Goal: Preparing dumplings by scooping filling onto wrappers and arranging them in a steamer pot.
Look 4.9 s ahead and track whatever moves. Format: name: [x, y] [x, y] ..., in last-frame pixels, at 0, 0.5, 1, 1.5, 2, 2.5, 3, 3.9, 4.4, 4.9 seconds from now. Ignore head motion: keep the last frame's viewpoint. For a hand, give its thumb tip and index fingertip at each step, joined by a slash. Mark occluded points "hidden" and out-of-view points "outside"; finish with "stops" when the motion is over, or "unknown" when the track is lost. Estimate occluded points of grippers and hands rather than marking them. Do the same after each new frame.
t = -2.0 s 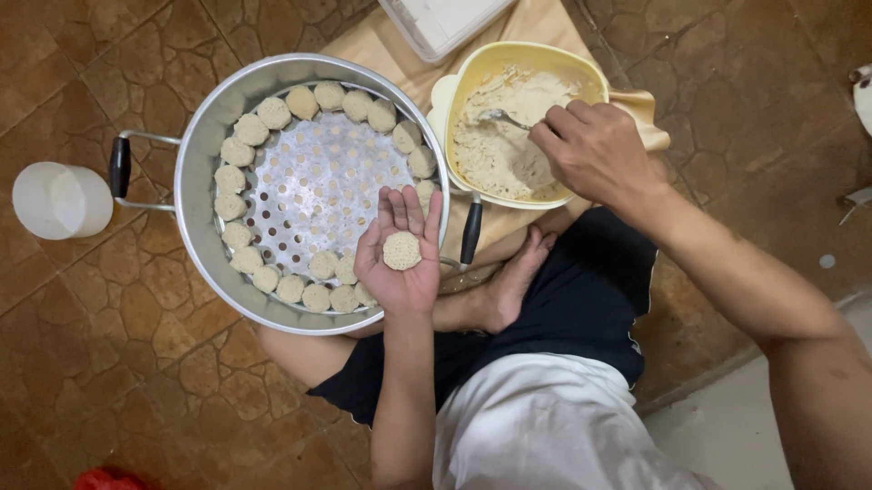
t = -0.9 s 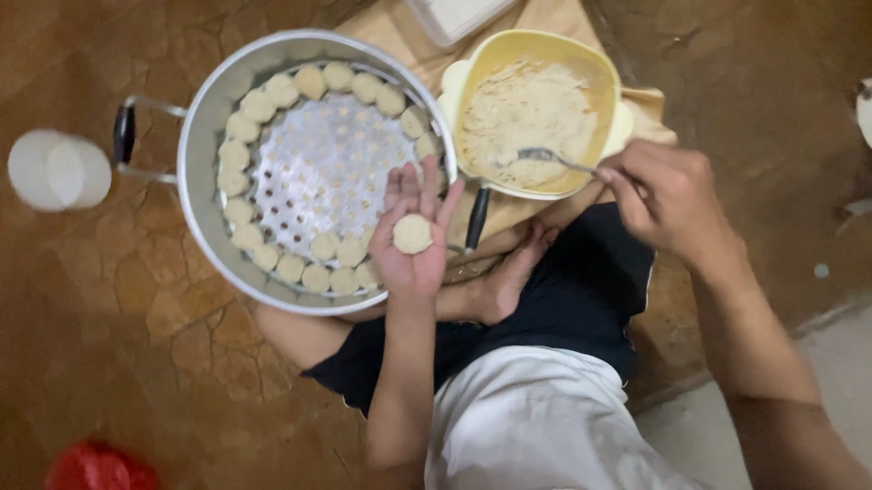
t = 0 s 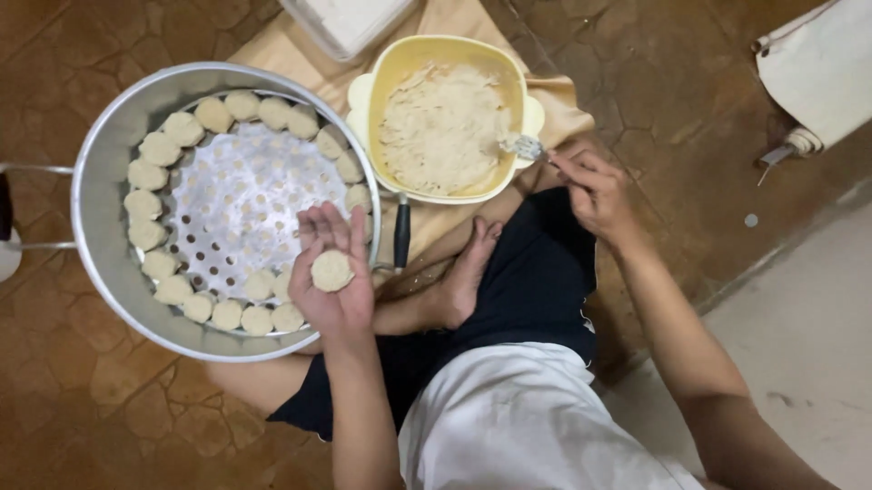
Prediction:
metal fork: [548, 155] [545, 157] [551, 161] [556, 164] [551, 157] [563, 138] [541, 195] [560, 194] [565, 193] [571, 194]
right hand: [567, 175]/[545, 160] [562, 178]/[546, 160] [574, 183]/[557, 165] [579, 182]/[562, 164] [581, 178]/[558, 162] [588, 162]/[564, 152] [570, 216]/[544, 196] [600, 214]/[572, 194] [608, 207]/[581, 197] [615, 210]/[591, 201]

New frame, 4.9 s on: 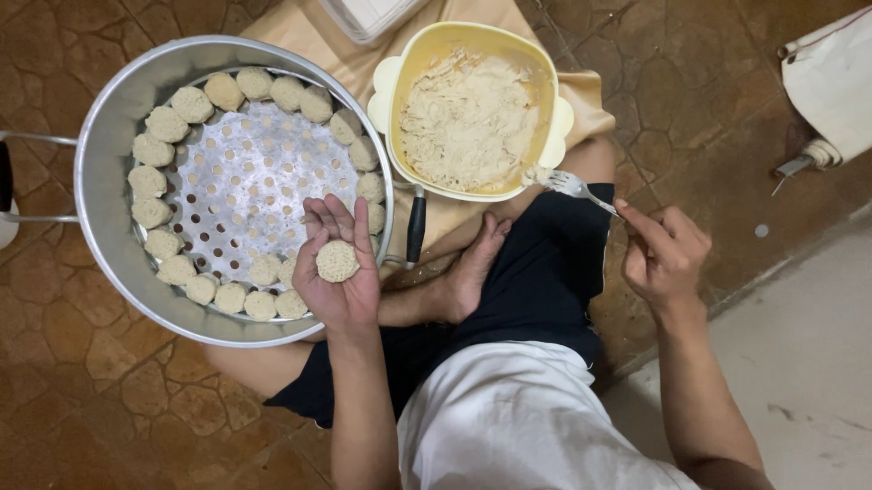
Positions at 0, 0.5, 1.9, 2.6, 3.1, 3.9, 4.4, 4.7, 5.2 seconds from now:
metal fork: [597, 200] [524, 129] [469, 250] [449, 280] [466, 319] [475, 322] [478, 311] [462, 309] [476, 313]
round filled dumpling: [337, 260] [338, 263] [356, 300] [358, 322] [361, 354] [354, 368] [356, 372] [378, 340] [365, 336]
left hand: [322, 237]/[304, 202] [322, 238]/[309, 204] [347, 270]/[324, 233] [344, 293]/[313, 257] [302, 316]/[320, 286] [325, 336]/[305, 312] [314, 341]/[318, 320] [355, 312]/[340, 282] [341, 311]/[319, 272]
right hand: [642, 221]/[618, 210] [572, 155]/[548, 125] [516, 237]/[497, 229] [530, 285]/[482, 278] [519, 318]/[495, 320] [531, 317]/[499, 323] [540, 296]/[534, 309] [519, 291]/[503, 301] [527, 304]/[513, 322]

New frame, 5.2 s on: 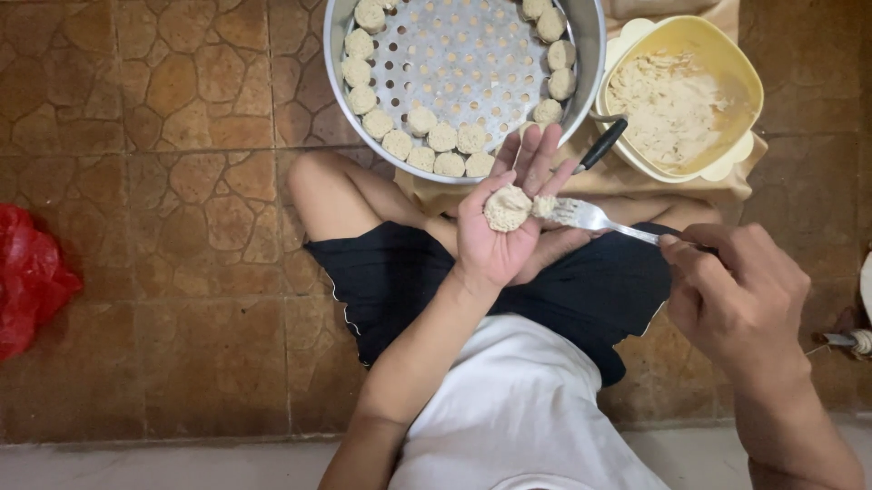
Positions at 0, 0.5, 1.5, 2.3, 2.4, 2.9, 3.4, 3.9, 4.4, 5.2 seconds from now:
metal fork: [631, 231] [621, 235] [646, 234] [616, 242] [643, 236] [618, 233] [626, 244] [628, 252] [607, 246] [633, 258]
round filled dumpling: [507, 208] [517, 216] [522, 219] [522, 219] [524, 218] [528, 219] [523, 220] [524, 222] [528, 224] [520, 225]
left hand: [506, 174]/[518, 128] [522, 178]/[529, 144] [526, 184]/[532, 146] [530, 178]/[533, 149] [530, 182]/[536, 149] [535, 184]/[543, 152] [527, 189]/[528, 154] [527, 193]/[528, 157] [533, 190]/[537, 160] [513, 177]/[518, 149]
right hand: [687, 241]/[673, 245] [675, 262]/[630, 228] [705, 251]/[669, 228] [659, 259]/[630, 231] [707, 249]/[661, 226] [648, 253]/[625, 218] [684, 272]/[641, 237] [691, 270]/[642, 243] [667, 271]/[618, 236] [696, 272]/[652, 249]

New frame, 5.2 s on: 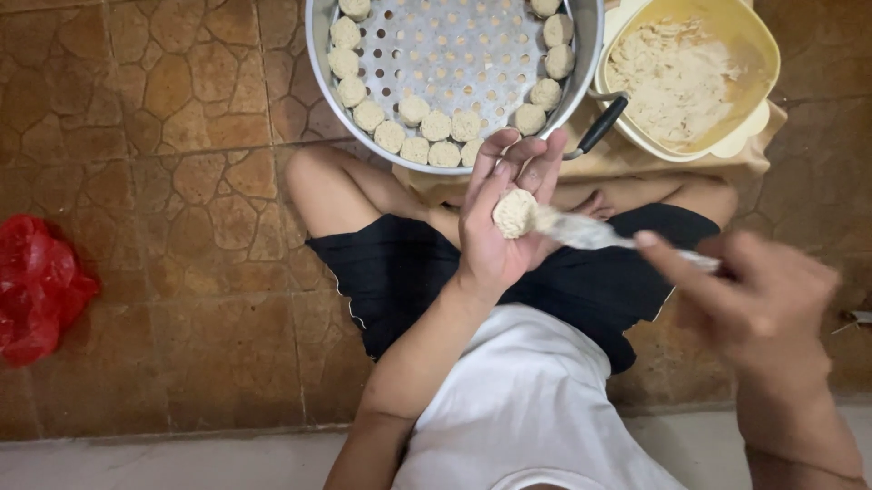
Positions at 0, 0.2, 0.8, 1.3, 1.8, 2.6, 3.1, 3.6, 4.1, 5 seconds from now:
metal fork: [634, 244] [635, 238] [643, 244] [625, 250] [613, 246] [629, 241] [588, 243] [628, 237] stops
left hand: [506, 164]/[509, 135] [504, 161]/[504, 132] [511, 164]/[508, 134] [496, 159]/[501, 129] [493, 160]/[506, 130] [518, 183]/[507, 131] [513, 184]/[506, 136] [483, 154]/[530, 118] [515, 179]/[512, 132] [474, 179]/[506, 119]
right hand: [700, 256]/[653, 234] [702, 265]/[657, 231] [708, 259]/[661, 239] [684, 268]/[639, 242] [670, 270]/[629, 239] [679, 280]/[643, 236] [640, 278]/[600, 239] [682, 251]/[649, 228] [675, 271]/[648, 233] [680, 272]/[648, 228]

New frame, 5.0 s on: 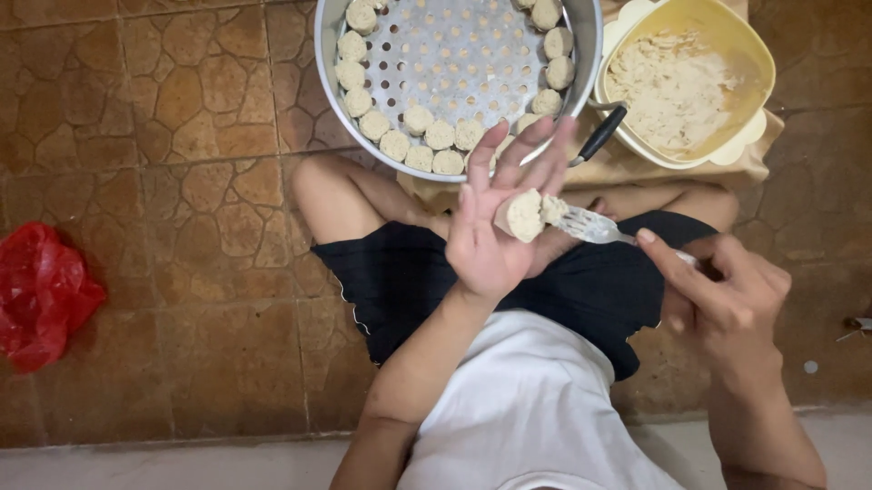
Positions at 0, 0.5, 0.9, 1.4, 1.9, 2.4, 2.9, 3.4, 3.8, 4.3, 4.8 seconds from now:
metal fork: [631, 240] [601, 245] [589, 245] [624, 237] [662, 216] [706, 123] [711, 126] [693, 118] stops
round filled dumpling: [520, 215] [516, 218] [515, 220] [517, 210] [501, 206] [500, 178] [501, 152] [447, 91] [454, 74] [465, 101] [473, 95]
left hand: [474, 185]/[505, 126] [513, 181]/[499, 133] [513, 183]/[497, 136] [475, 176]/[512, 118] [497, 159]/[507, 116] [489, 129]/[512, 90] [487, 106]/[515, 71] [380, 60]/[446, 15] [334, 53]/[346, 16] [328, 65]/[337, 36] [311, 82]/[324, 51]
right hand: [679, 276]/[646, 233] [643, 274]/[614, 240] [635, 281]/[604, 242] [671, 266]/[640, 230] [672, 260]/[681, 219] [734, 147]/[724, 116] [715, 110]/[730, 68] [448, 115]/[421, 72] [469, 90]/[458, 70] [473, 112]/[463, 98] [451, 74]/[450, 75]

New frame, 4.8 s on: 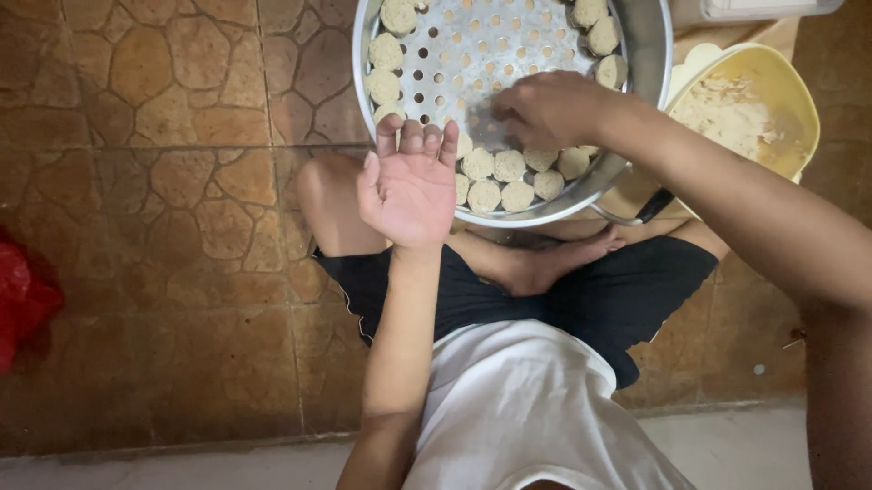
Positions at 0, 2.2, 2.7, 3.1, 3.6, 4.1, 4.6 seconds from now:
round filled dumpling: [540, 157] [600, 174] hidden hidden hidden hidden hidden
clear plastic container lid with sticker: [766, 7] [766, 7] [766, 7] outside outside outside outside
left hand: [373, 156]/[395, 122] [538, 194]/[549, 209] [702, 171]/[702, 168] outside outside outside outside

